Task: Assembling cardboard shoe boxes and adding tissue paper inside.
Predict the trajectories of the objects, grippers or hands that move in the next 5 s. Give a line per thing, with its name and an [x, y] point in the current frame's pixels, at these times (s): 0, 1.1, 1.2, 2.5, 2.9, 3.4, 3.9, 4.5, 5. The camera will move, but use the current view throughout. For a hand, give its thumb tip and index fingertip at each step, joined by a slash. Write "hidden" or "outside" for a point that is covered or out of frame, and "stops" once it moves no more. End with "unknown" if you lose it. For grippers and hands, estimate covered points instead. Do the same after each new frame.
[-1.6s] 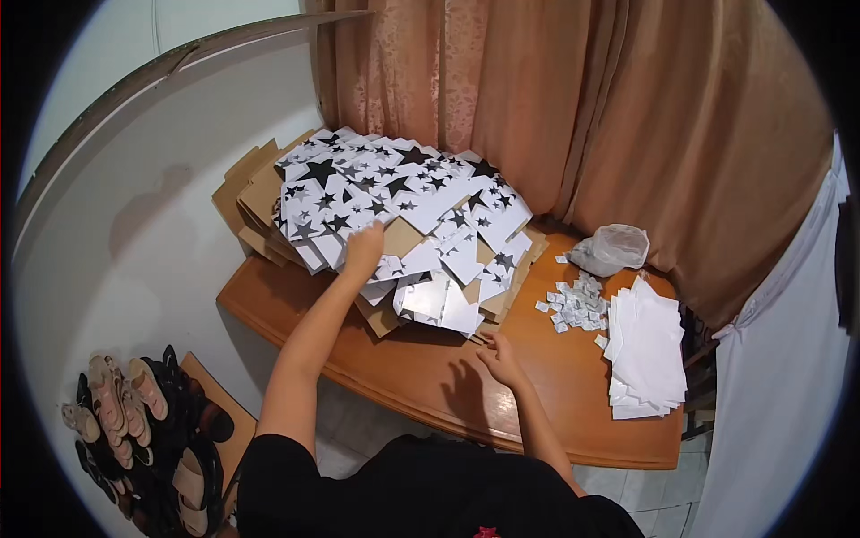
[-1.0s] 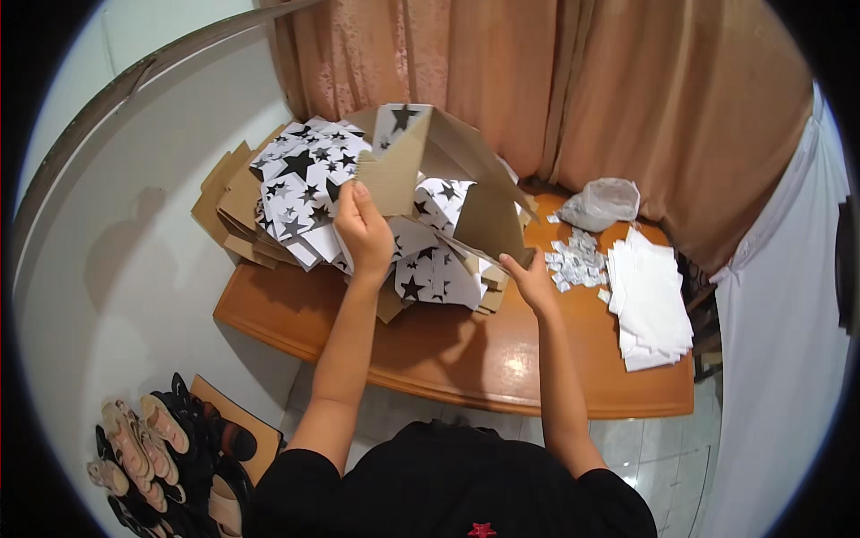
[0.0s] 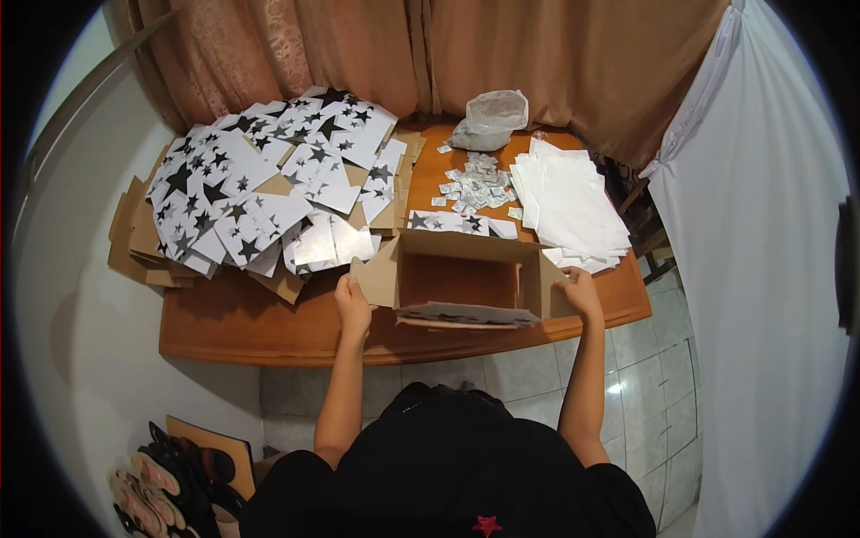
left hand: [353, 276]/[362, 272] [452, 321]/[399, 265] [451, 323]/[399, 265] [485, 335]/[470, 299] [484, 327]/[462, 285] [485, 327]/[462, 285] [392, 289]/[366, 277] [442, 310]/[429, 303] [443, 317]/[431, 300]
right hand: [559, 283]/[560, 275] [529, 264]/[540, 238] [528, 267]/[536, 244] [562, 277]/[555, 275] [502, 287]/[523, 251] [501, 292]/[518, 253] [491, 286]/[515, 246] stops

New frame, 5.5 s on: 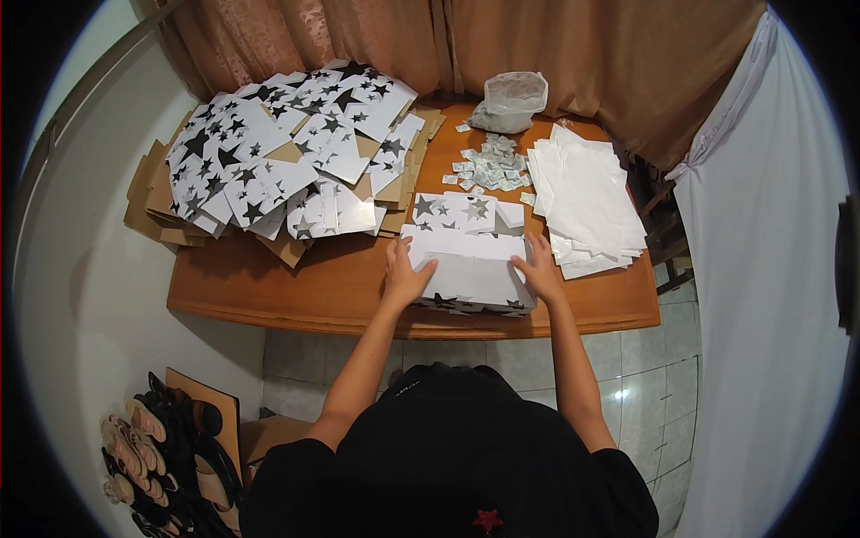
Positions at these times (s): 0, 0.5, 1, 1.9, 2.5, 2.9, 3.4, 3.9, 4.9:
white star-patterned shoe box: [469, 266] [467, 267] [468, 264] [440, 228] [461, 239] [462, 237] [455, 251] stops
white tissue paper sheet: [590, 196] [590, 196] [590, 196] [590, 196] [590, 196] [590, 196] [590, 196] [601, 195] [467, 205]
left hand: [432, 264]/[410, 239] [431, 269]/[412, 239] [417, 275]/[407, 266] [499, 295]/[514, 279] [417, 241]/[398, 217] [448, 243]/[428, 217] [550, 250]/[550, 232] [562, 218]/[574, 201] [410, 245]/[430, 243]
right hand: [515, 255]/[530, 233] [500, 275]/[525, 239] [513, 254]/[545, 236] [522, 234]/[518, 241] [529, 241]/[536, 230] [541, 242]/[553, 225] [555, 243]/[561, 230] [575, 232]/[577, 226] [498, 270]/[494, 259]

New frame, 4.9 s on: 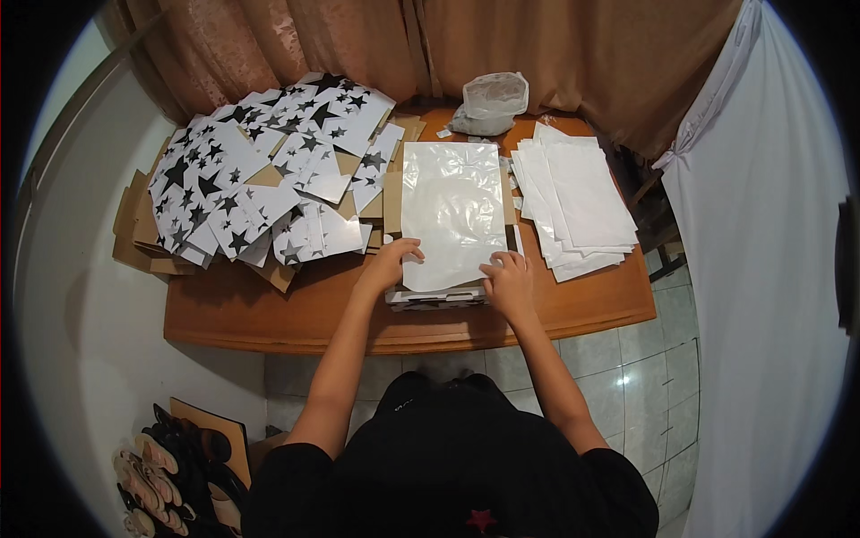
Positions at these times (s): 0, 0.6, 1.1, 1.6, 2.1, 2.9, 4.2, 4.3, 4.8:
white star-patterned shoe box: [450, 295] [450, 295] [450, 295] [450, 295] [450, 295] [453, 256] [445, 228] stops
white tissue paper sheet: [453, 215] [455, 225] [453, 227] [445, 229] [445, 227] [448, 231] [449, 263] [446, 271] [446, 253]
small silica gel packet: hidden hidden [517, 198] [522, 199] [525, 200] [445, 285] hidden hidden hidden
left hand: [399, 261]/[419, 258] [426, 285]/[431, 264] [456, 253]/[452, 233] [517, 222]/[516, 200] [511, 218]/[506, 194] [416, 217]/[394, 193] [404, 279]/[410, 266] [405, 286]/[414, 272] [409, 232]/[410, 223]
right hand: [490, 280]/[485, 269] [465, 274]/[468, 269] [509, 218]/[504, 213] [509, 210]/[508, 204] [524, 198]/[524, 192] [482, 199]/[501, 178] [512, 260]/[507, 255] [510, 250]/[508, 246] [508, 248]/[502, 243]

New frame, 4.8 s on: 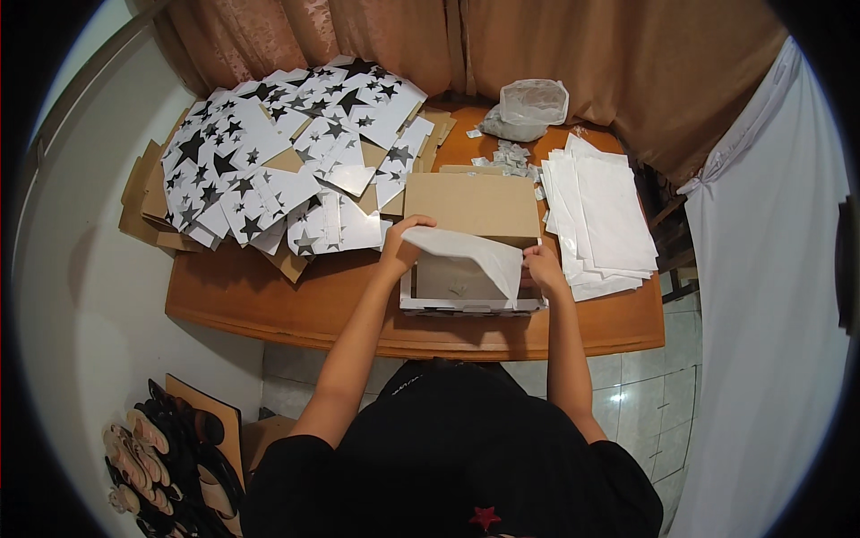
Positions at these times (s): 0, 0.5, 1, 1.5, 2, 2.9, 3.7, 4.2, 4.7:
white star-patterned shoe box: [470, 242] [470, 242] [470, 242] [470, 242] [470, 242] [470, 242] [474, 242] [477, 269] [468, 279]
white tissue paper sheet: [466, 260] [475, 237] [485, 268] [475, 271] [466, 280] [461, 277] [473, 278] [473, 278] hidden
left hand: [431, 235]/[433, 225] [444, 224]/[435, 222] [439, 272]/[452, 267] [433, 267]/[445, 268] [424, 285]/[433, 291] [424, 290]/[420, 286] [427, 236]/[401, 218] [418, 288]/[402, 268] [458, 331]/[458, 311]
right hand: [529, 261]/[523, 254] [478, 271]/[468, 260] [469, 289]/[465, 276] [522, 291]/[538, 258] [499, 308]/[489, 292] [476, 304]/[489, 300] [542, 203]/[534, 209] [562, 256]/[558, 242] [508, 314]/[524, 284]

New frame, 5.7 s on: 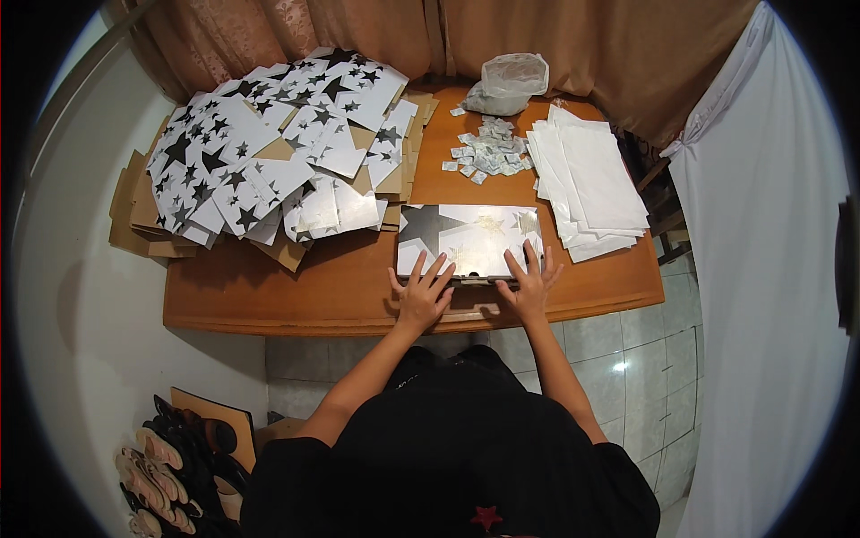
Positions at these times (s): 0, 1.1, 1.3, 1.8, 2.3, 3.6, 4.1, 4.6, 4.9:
white star-patterned shoe box: [470, 243] [470, 242] [469, 244] [461, 262] [435, 344] hidden hidden hidden hidden
left hand: [452, 291]/[454, 267] [468, 279]/[457, 269] [469, 281]/[458, 271] [450, 303]/[419, 298] [461, 414]/[420, 399] unknown
right hand: [497, 281]/[508, 255] [479, 273]/[493, 257] [502, 251]/[520, 226] [514, 267]/[519, 245] [495, 382]/[491, 349] unknown

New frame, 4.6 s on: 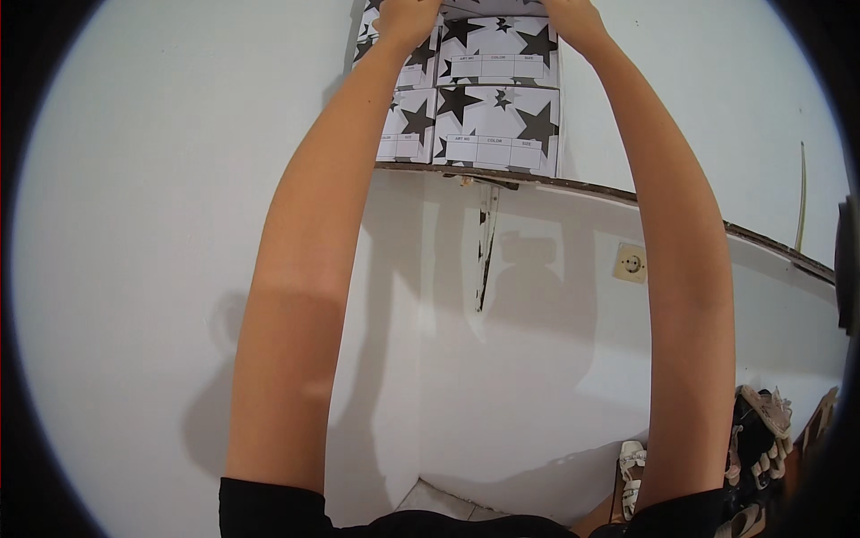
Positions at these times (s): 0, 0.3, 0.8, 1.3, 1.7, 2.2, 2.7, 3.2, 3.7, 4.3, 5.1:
left hand: outside outside [455, 10]/[447, 5] outside unknown
right hand: outside outside/[562, 5] [538, 7]/[569, 18] [545, 35]/[580, 34] [777, 326]/[786, 283] unknown

